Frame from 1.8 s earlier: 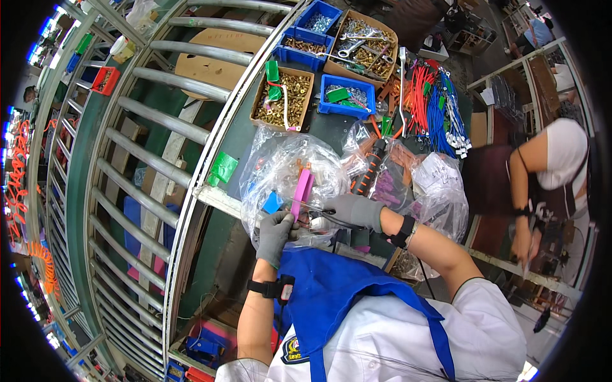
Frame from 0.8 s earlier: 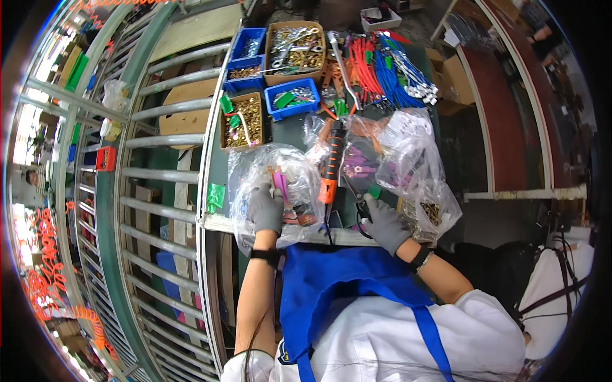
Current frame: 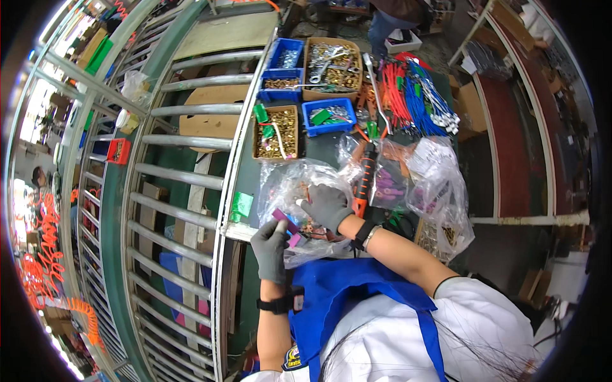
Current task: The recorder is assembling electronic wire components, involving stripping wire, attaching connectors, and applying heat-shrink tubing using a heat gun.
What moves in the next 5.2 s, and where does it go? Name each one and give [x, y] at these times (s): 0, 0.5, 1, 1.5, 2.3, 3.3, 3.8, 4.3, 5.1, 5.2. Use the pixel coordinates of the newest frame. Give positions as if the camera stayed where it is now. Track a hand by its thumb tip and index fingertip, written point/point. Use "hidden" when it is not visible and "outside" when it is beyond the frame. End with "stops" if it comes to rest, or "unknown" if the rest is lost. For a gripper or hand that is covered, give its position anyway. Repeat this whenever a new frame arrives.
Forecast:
pink heat-shrink tube: [285, 222] [277, 219] [272, 213] [276, 221] [276, 220] [277, 221] [287, 221] [288, 219] [287, 215] [289, 213]
flat copper bar: hidden [316, 185] [316, 220] [310, 232] [310, 236] [311, 236] [321, 225] [323, 223] stops
left hand: [284, 222]/[285, 222] [268, 218]/[282, 211] [266, 216]/[279, 205] [261, 221]/[281, 205] [256, 220]/[267, 205] [256, 222]/[271, 207] [280, 225]/[283, 204] [294, 220]/[287, 200] [306, 218]/[296, 200] [309, 220]/[302, 199]
right hand: [303, 202]/[308, 198] [315, 193]/[323, 193] [329, 227]/[321, 221] [334, 238]/[324, 231] [332, 237]/[322, 231] [334, 237]/[322, 230] [334, 237]/[326, 225] [335, 233]/[328, 224] [340, 228]/[339, 218] [338, 233]/[334, 224]

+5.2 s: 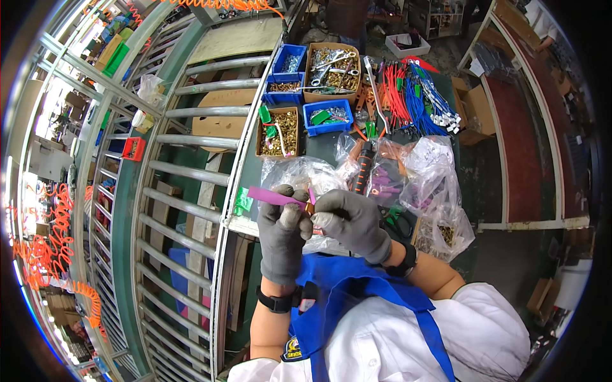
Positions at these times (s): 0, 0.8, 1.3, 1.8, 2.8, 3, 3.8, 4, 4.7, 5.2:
pink heat-shrink tube: [275, 199] [278, 207] [280, 217] [273, 204] [262, 190] [269, 173] [266, 165] [278, 160] [354, 133] [329, 129]
flat copper bar: [310, 208] [312, 212] [307, 222] [309, 226] [298, 213] [299, 199] [270, 188] [279, 183] [339, 167] [335, 167]
green-handled needle-nose pliers: [324, 90] [324, 90] [324, 90] [324, 90] [324, 90] [324, 90] [323, 88] [327, 84] [368, 176] [381, 191]
left hand: [292, 204]/[289, 186] [278, 207]/[284, 188] [292, 213]/[293, 203] [287, 206]/[287, 193] [282, 200]/[288, 189] [290, 195]/[300, 188] [270, 193]/[280, 191] [281, 189]/[291, 187] [353, 179]/[354, 169] [335, 179]/[340, 171]
right hand: [319, 218]/[316, 210] [319, 221]/[317, 210] [311, 227]/[314, 210] [322, 243]/[318, 248] [309, 225]/[312, 250] [307, 215]/[311, 225] [337, 95]/[335, 91] [346, 92]/[342, 86] [380, 207]/[355, 179] [388, 237]/[365, 202]

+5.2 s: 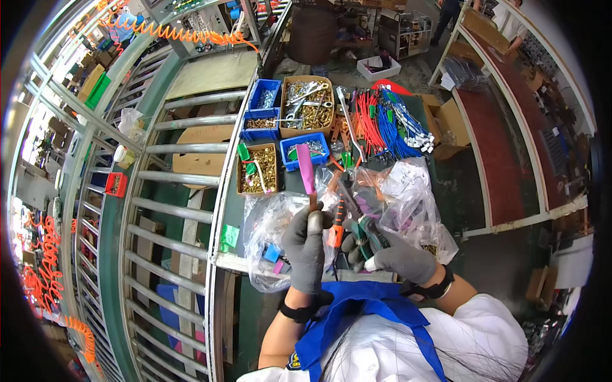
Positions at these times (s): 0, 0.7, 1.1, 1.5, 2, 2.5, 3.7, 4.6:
pink heat-shrink tube: [306, 168] [293, 172] [289, 171] [286, 176] [263, 174] [268, 176] [263, 181] [267, 187]
flat copper bar: [314, 203] [304, 207] [302, 206] [297, 210] [279, 206] [284, 210] [281, 214] [277, 221]
green-handled needle-nose pliers: [360, 222] [340, 231] [338, 229] [336, 233] [325, 239] [321, 233] [317, 234] [318, 243]
left hand: [315, 215]/[319, 206] [308, 218]/[312, 211] [307, 217]/[309, 208] [300, 221]/[298, 207] [288, 218]/[298, 218] [291, 222]/[295, 213] [292, 226]/[294, 218] [285, 230]/[289, 219]
right hand: [371, 263]/[346, 232] [359, 269]/[329, 242] [355, 267]/[328, 243] [352, 268]/[328, 249] [342, 274]/[318, 239] [340, 272]/[315, 228] [335, 271]/[308, 239] [337, 273]/[311, 239]

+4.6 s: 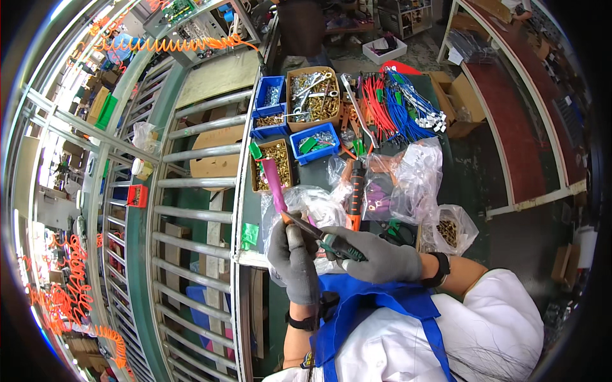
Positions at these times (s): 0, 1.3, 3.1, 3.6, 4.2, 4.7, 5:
pink heat-shrink tube: [274, 185] [275, 180] [272, 200] [279, 204] [261, 217] [322, 243] [325, 238]
flat copper bar: [286, 218] [291, 210] [287, 227] [275, 211] [261, 193] [322, 213] [328, 263]
green-handled needle-nose pliers: [324, 238] [326, 230] [326, 248] [324, 260] [322, 261] [330, 171] [330, 182]
left hand: [293, 226]/[298, 215] [300, 221]/[296, 204] [295, 233]/[287, 214] [279, 235]/[266, 217] [266, 224]/[278, 214] [322, 239]/[337, 241] [327, 237]/[341, 239]
right hand: [347, 266]/[321, 233] [350, 256]/[332, 224] [346, 271]/[336, 247] [344, 282]/[329, 268] [348, 277]/[337, 255] [330, 190]/[336, 192] [330, 205]/[331, 197]

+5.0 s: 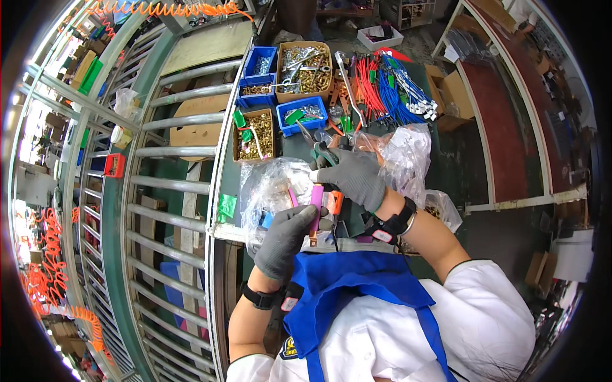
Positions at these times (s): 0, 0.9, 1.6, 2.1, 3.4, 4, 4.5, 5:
pink heat-shrink tube: [316, 205] [276, 182] [285, 186] stops
flat copper bar: [314, 236] [276, 175] [281, 176] [286, 177] stops
green-handled needle-nose pliers: [319, 150] [351, 138] [344, 180] [346, 175] stops
pink heat-shrink tube: [293, 198] [293, 198] [300, 196] [306, 194] [287, 196] [284, 198] [286, 204] [288, 208]
left hand: [312, 209]/[325, 213] [277, 191]/[274, 191] [297, 204]/[284, 192] [306, 206]/[306, 200] [276, 200]/[294, 204] [283, 206]/[289, 197] [301, 220]/[301, 202] [307, 222]/[305, 207]
right hand: [315, 177]/[317, 168] [345, 165]/[351, 160] [349, 203]/[353, 194] [324, 197]/[316, 193] [326, 213]/[323, 203] [323, 216]/[313, 206] [321, 220]/[311, 218] [327, 217]/[315, 215]

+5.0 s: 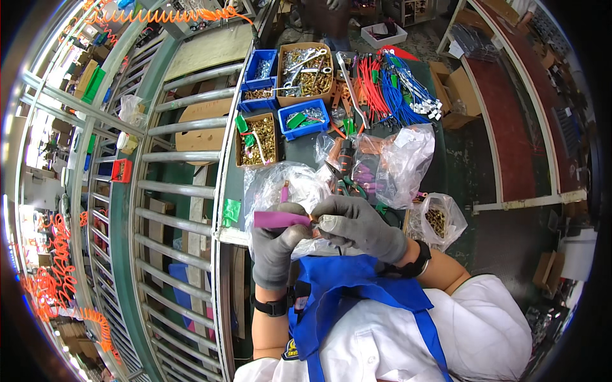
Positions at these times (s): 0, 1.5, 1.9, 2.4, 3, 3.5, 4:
pink heat-shrink tube: [282, 220] [284, 214] [285, 214] [286, 209] [278, 217] [276, 210] [252, 205]
flat copper bar: [316, 221] [319, 215] [319, 213] [319, 216] [318, 219] [311, 218] [293, 221]
left hand: [304, 231]/[303, 215] [294, 221]/[297, 202] [308, 218]/[306, 202] [313, 213]/[311, 201] [308, 225]/[309, 210] [294, 212]/[308, 214] [257, 202]/[274, 211]
right hand: [325, 226]/[314, 223] [326, 222]/[317, 211] [326, 216]/[318, 217] [321, 217]/[317, 205] [315, 232]/[315, 210] [312, 225]/[314, 202] [313, 237]/[316, 225]

